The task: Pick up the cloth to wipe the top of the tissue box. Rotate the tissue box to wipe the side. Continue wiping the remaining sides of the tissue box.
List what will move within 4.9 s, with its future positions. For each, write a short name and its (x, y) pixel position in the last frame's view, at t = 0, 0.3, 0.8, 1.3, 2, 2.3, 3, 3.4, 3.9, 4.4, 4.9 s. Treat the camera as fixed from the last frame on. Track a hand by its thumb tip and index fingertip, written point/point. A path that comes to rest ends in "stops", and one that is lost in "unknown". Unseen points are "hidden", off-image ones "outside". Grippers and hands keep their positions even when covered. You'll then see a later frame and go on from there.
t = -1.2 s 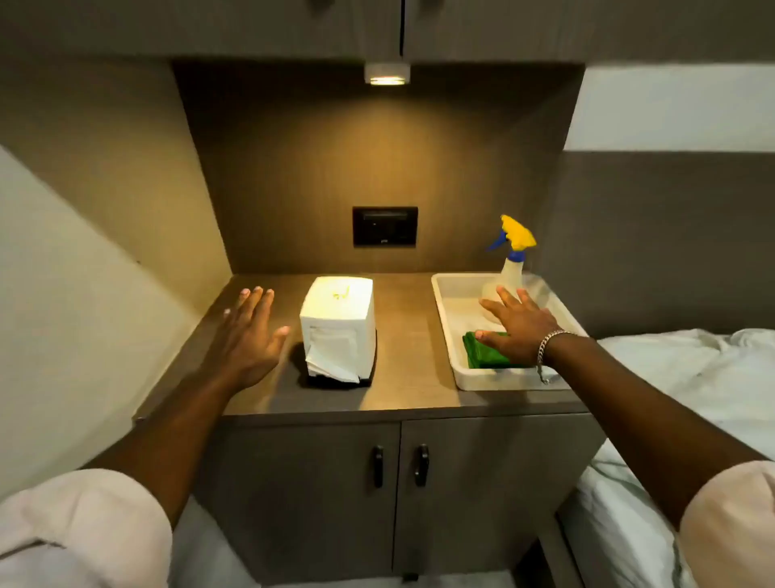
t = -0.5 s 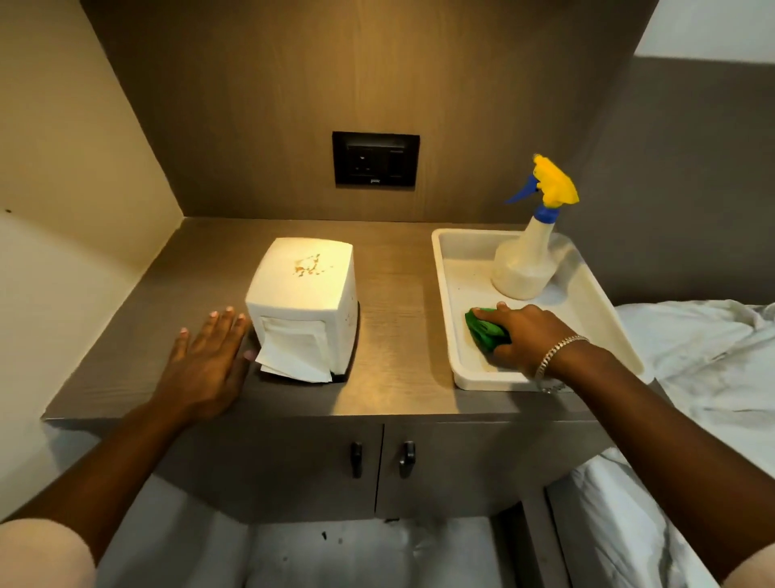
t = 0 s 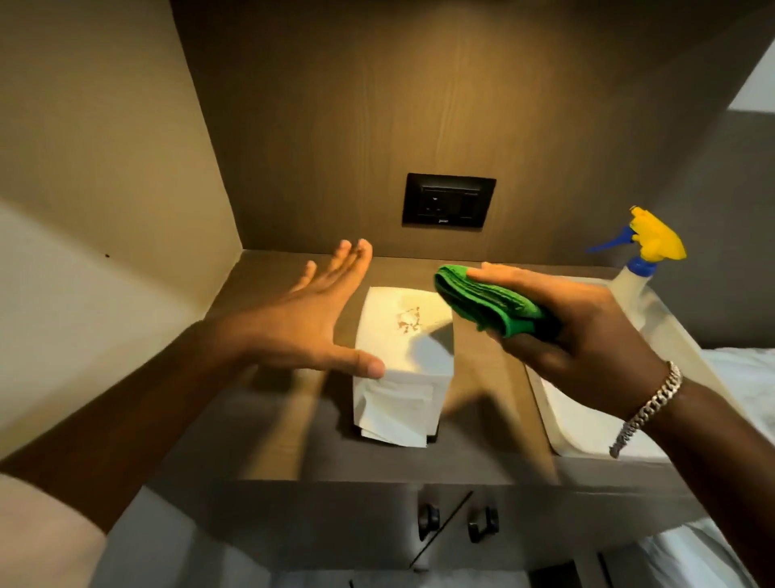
green cloth: (490, 303) (402, 324) (414, 319) (420, 311) (517, 397) (507, 399) (490, 400) (483, 385) (476, 508) (529, 502) (508, 469)
white tissue box: (404, 360) (398, 364) (397, 358) (398, 351) (423, 366) (417, 368) (421, 361) (409, 366) (396, 378) (402, 373) (392, 379)
left hand: (385, 367)/(372, 242) (374, 381)/(389, 268) (377, 381)/(389, 273) (384, 379)/(391, 277) (412, 389)/(465, 289) (446, 324)/(452, 286) (433, 322)/(436, 281) (437, 326)/(437, 280) (408, 399)/(446, 309) (488, 349)/(402, 301) (453, 331)/(406, 285)
right hand: (498, 337)/(477, 270) (422, 365)/(391, 299) (408, 361)/(400, 309) (412, 344)/(410, 286) (506, 388)/(520, 349) (486, 408)/(490, 349) (436, 407)/(469, 355) (445, 389)/(467, 344) (453, 505)/(481, 442) (500, 496)/(521, 427) (461, 459)/(509, 397)

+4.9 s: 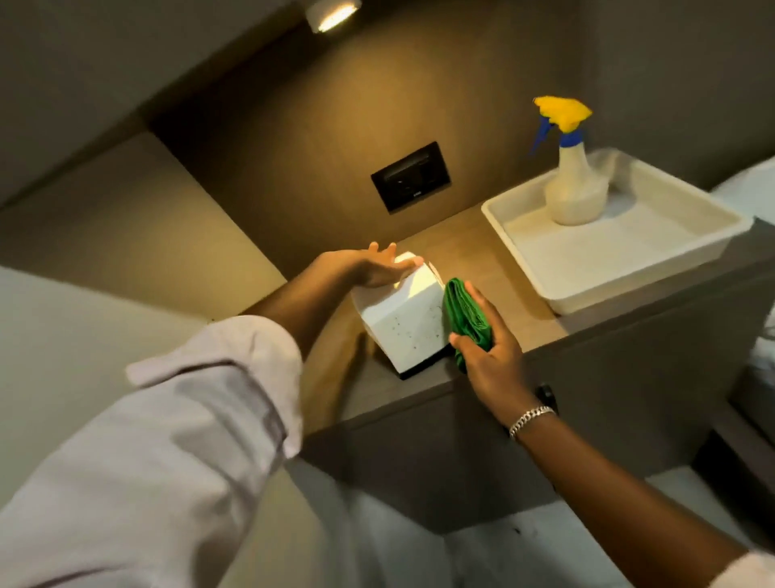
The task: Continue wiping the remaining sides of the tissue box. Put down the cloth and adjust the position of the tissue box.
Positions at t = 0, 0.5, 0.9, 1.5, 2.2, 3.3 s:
green cloth: (465, 320) (404, 349) (363, 350) (359, 375) (545, 210) (586, 241)
left hand: (420, 261)/(388, 250) (417, 272)/(431, 236) (416, 269)/(431, 235) (417, 270)/(430, 235) (413, 275)/(403, 254) (418, 276)/(382, 310)
right hand: (451, 336)/(464, 281) (393, 357)/(421, 320) (356, 362)/(370, 320) (353, 395)/(357, 350) (570, 225)/(523, 191) (409, 218)/(404, 269)

